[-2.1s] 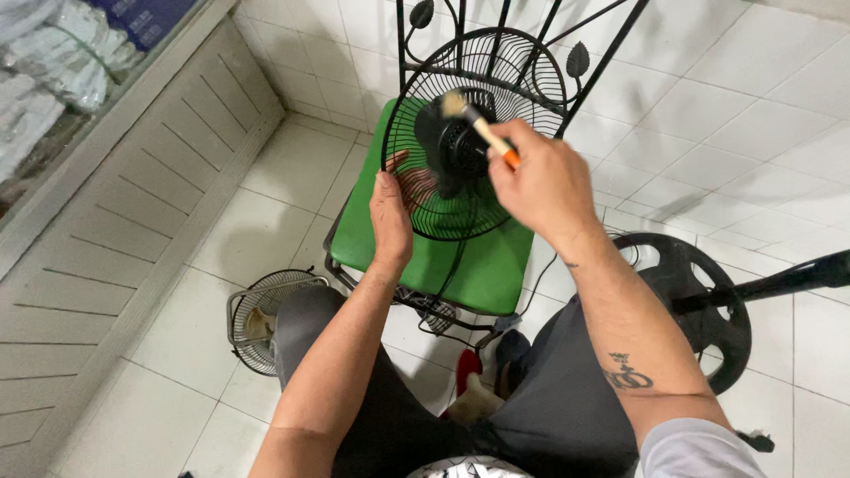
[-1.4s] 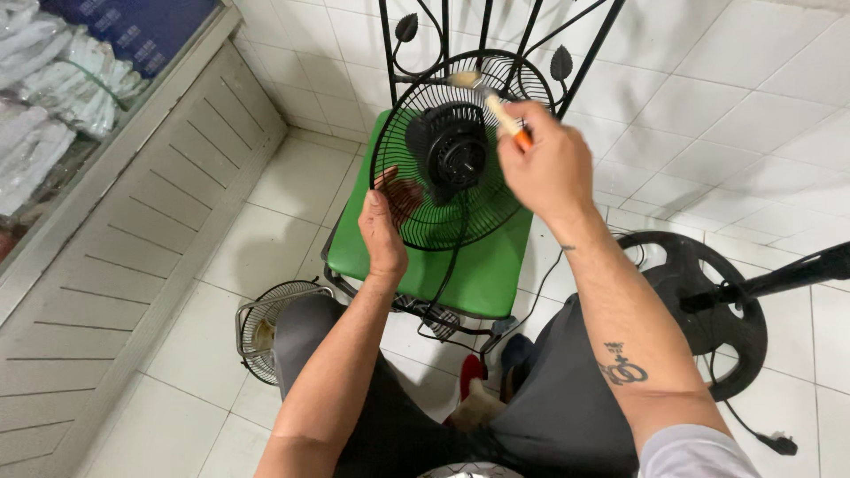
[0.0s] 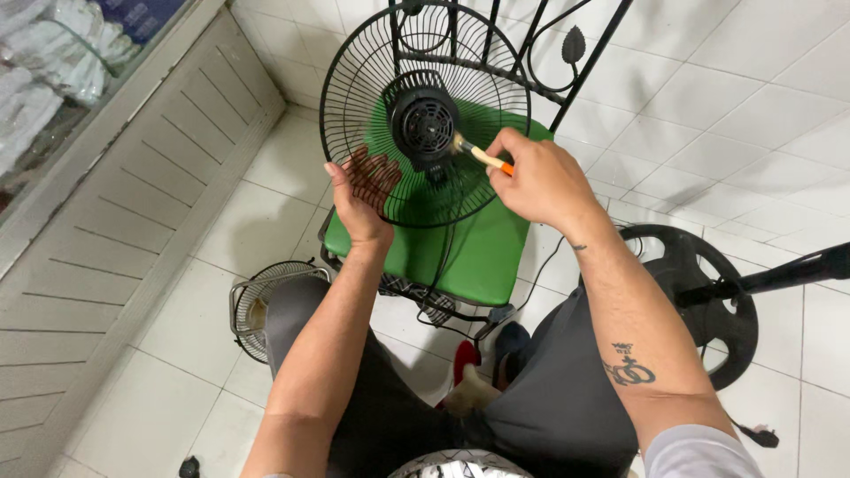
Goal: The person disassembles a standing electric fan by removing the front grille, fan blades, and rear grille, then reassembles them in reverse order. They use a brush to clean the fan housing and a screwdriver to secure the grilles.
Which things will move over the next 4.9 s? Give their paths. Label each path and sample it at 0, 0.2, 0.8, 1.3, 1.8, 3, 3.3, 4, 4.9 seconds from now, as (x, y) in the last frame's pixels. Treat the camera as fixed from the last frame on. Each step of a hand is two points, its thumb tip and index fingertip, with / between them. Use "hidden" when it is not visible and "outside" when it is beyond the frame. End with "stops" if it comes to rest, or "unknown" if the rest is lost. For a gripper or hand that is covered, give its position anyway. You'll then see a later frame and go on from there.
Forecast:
black fan motor with rear grille: (425, 122) (424, 122) (427, 124) (425, 121) (427, 124) (448, 129) (449, 125) (451, 133) (414, 128)
orange-tipped paintbrush: (483, 157) (475, 184) (425, 187) (438, 177) (428, 185) (471, 94) (429, 188) (515, 84) (516, 115)
left hand: (326, 166)/(365, 149) (326, 165)/(365, 149) (331, 167)/(369, 149) (338, 168)/(373, 152) (352, 170)/(377, 152) (374, 162)/(394, 150) (374, 156)/(392, 140) (374, 164)/(389, 141) (311, 158)/(355, 147)
right hand: (494, 172)/(495, 160) (488, 197)/(487, 186) (432, 208)/(433, 196) (441, 203)/(446, 190) (433, 208)/(430, 192) (468, 130)/(469, 110) (437, 197)/(434, 187) (504, 99)/(527, 101) (544, 101)/(541, 102)

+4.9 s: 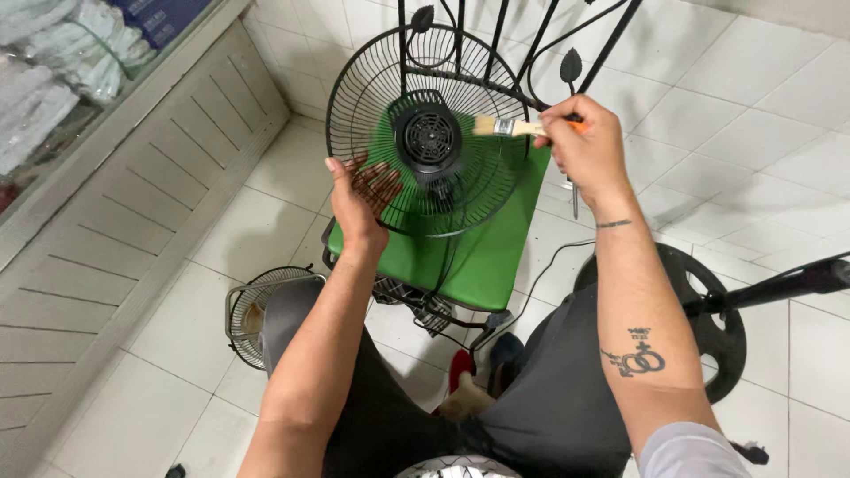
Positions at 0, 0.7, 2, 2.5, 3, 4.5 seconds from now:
black fan motor with rear grille: (428, 135) (436, 163) (426, 156) stops
orange-tipped paintbrush: (523, 127) (527, 156) (463, 179) stops
chrome tubular fan stand: (228, 313) (228, 313) (228, 313) (228, 313) (238, 251) (221, 215)
black-handled screwdriver: (574, 193) (548, 201) hidden (305, 272) (324, 302) (314, 277)
cream three-blade fan propeller: (254, 319) (254, 319) (254, 319) (254, 319) (254, 319) (256, 280)
left hand: (328, 161)/(368, 153) (345, 164)/(364, 165) (248, 223)/(246, 213) (219, 258)/(219, 244) (267, 323)/(263, 317) (286, 318)/(279, 320)
right hand: (553, 113)/(550, 114) (537, 153)/(528, 148) (318, 214)/(314, 203) (297, 277)/(297, 274) (323, 307)/(322, 292) (307, 281)/(308, 271)

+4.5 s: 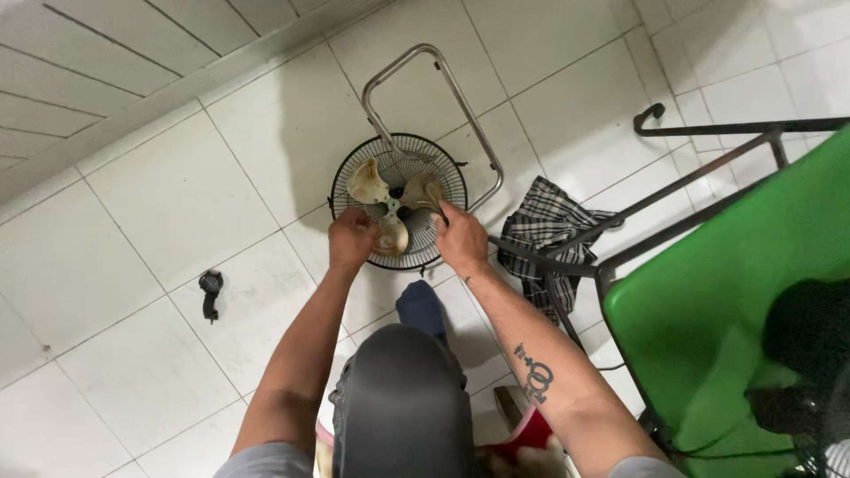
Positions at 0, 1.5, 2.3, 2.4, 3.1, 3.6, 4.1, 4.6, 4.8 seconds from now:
black fan motor with rear grille: (810, 365) (810, 365) (810, 365) (810, 365) (810, 365) (810, 365) (778, 204) outside outside
chrome tubular fan stand: (436, 130) (460, 147) hidden hidden hidden hidden hidden hidden hidden
black-handled screwdriver: (442, 216) (454, 219) (485, 246) (538, 296) hidden hidden (831, 394) outside outside
cream three-blade fan propeller: (393, 204) (387, 206) (405, 232) stops
small metal bolt: hidden hidden hidden hidden hidden outside (560, 337) (396, 292) hidden
left hand: (376, 226)/(366, 221) (403, 230)/(375, 209) (335, 173)/(348, 165) (318, 154)/(333, 144) unknown
right hand: (434, 217)/(439, 201) (446, 218)/(450, 214) (463, 236)/(470, 208) (509, 285)/(513, 247) outside outside outside outside outside

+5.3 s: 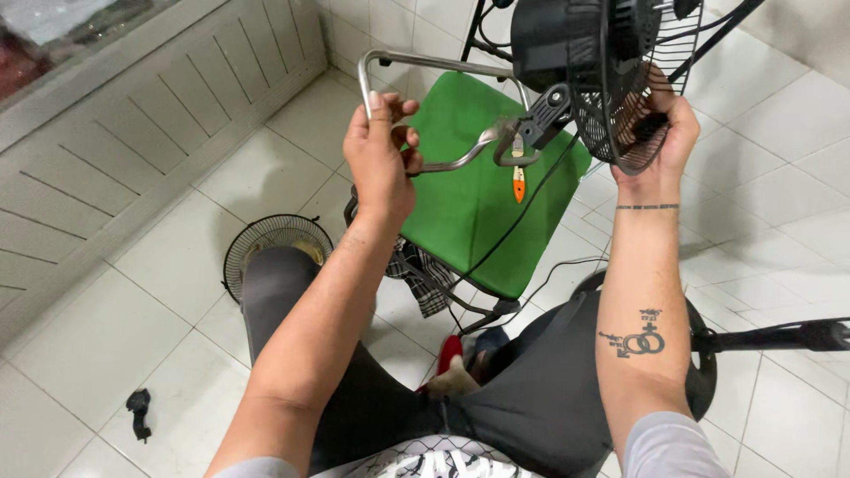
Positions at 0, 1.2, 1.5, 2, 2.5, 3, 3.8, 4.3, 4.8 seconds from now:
black fan motor with rear grille: (604, 46) (586, 53) (581, 57) (598, 58) (552, 67) (495, 91) (501, 78) (514, 92) (536, 85)
chrome tubular fan stand: (445, 109) (436, 97) (433, 103) (435, 104) (432, 127) (434, 155) (467, 165) (455, 159) (440, 157)
black-handled screwdriver: (643, 130) (632, 115) (623, 122) (612, 129) (603, 134) (571, 142) (566, 174) (583, 170) (594, 161)
left hand: (373, 99)/(394, 103) (401, 88)/(418, 92) (400, 88)/(417, 90) (406, 97)/(421, 97) (390, 132)/(406, 134) (385, 166)/(371, 157) (397, 171)/(388, 159) (396, 167)/(384, 152) (474, 184)/(445, 138)
right hand: (660, 91)/(641, 57) (645, 85)/(636, 44) (634, 92)/(628, 61) (650, 84)/(633, 66) (611, 92)/(620, 51) (580, 98)/(585, 61) (582, 119)/(582, 89) (593, 126)/(595, 92) (599, 126)/(605, 91)

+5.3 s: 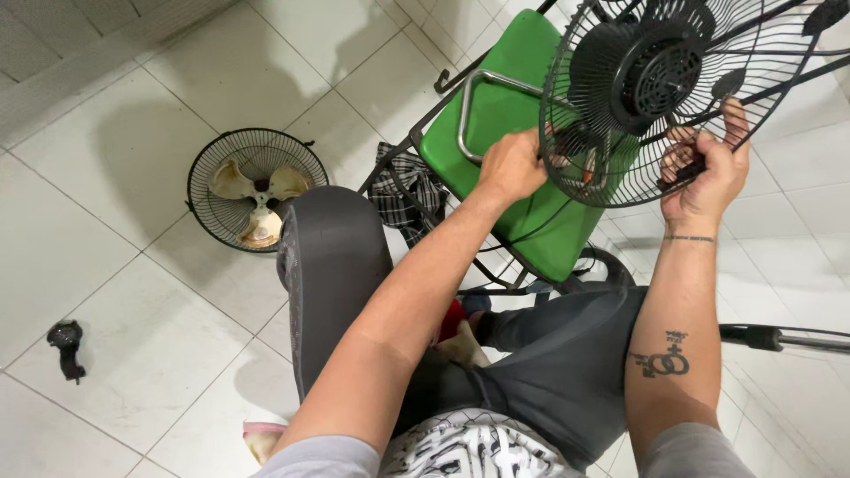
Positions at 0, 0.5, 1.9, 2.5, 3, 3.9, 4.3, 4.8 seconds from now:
black fan motor with rear grille: (659, 80) (666, 89) (633, 67) (632, 78) (639, 85) (700, 91) stops
chrome tubular fan stand: (525, 127) (532, 122) (580, 153) stops
black-handled screwdriver: (683, 173) (693, 184) (670, 205) (697, 181) (706, 185) (815, 34) (818, 35) (827, 44)
left hand: (552, 159)/(552, 143) (559, 160)/(565, 135) (546, 141)/(545, 112) (637, 21)/outside outside outside (796, 7)/outside (790, 4)/outside
right hand: (706, 139)/(728, 101) (726, 150)/(754, 109) (694, 150)/(724, 115) (684, 159)/(722, 124) (693, 166)/(731, 130) (794, 1)/outside outside/(784, 5) outside/(781, 7)

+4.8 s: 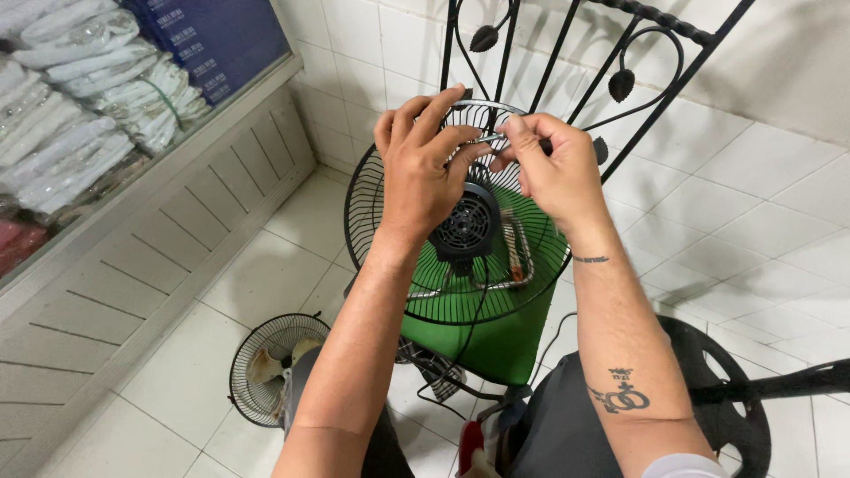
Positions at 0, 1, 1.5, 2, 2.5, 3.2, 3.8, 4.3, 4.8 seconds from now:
black fan motor with rear grille: (461, 218) (460, 220) (461, 218) (462, 218) (471, 215) (481, 209) (481, 214) stops
black-handled screwdriver: (545, 147) (541, 204) (537, 221) (535, 221) (639, 184) (507, 266) (503, 264) (489, 266) (489, 273)
small metal bolt: (489, 137) (484, 140) (482, 140) (482, 140) (598, 114) hidden hidden hidden hidden
left hand: (482, 148)/(474, 136) (479, 149)/(472, 139) (478, 146)/(470, 138) (478, 148)/(470, 138) (461, 134)/(459, 147) (450, 118)/(448, 138) (462, 129)/(455, 149) (471, 132)/(465, 150) (473, 129)/(467, 144)
right hand: (513, 124)/(502, 137) (505, 135)/(493, 133) (509, 126)/(490, 143) (497, 129)/(485, 148) (617, 116)/(614, 113) (493, 270)/(489, 263) (485, 267)/(483, 262) (479, 268)/(475, 259) (476, 274)/(475, 265)

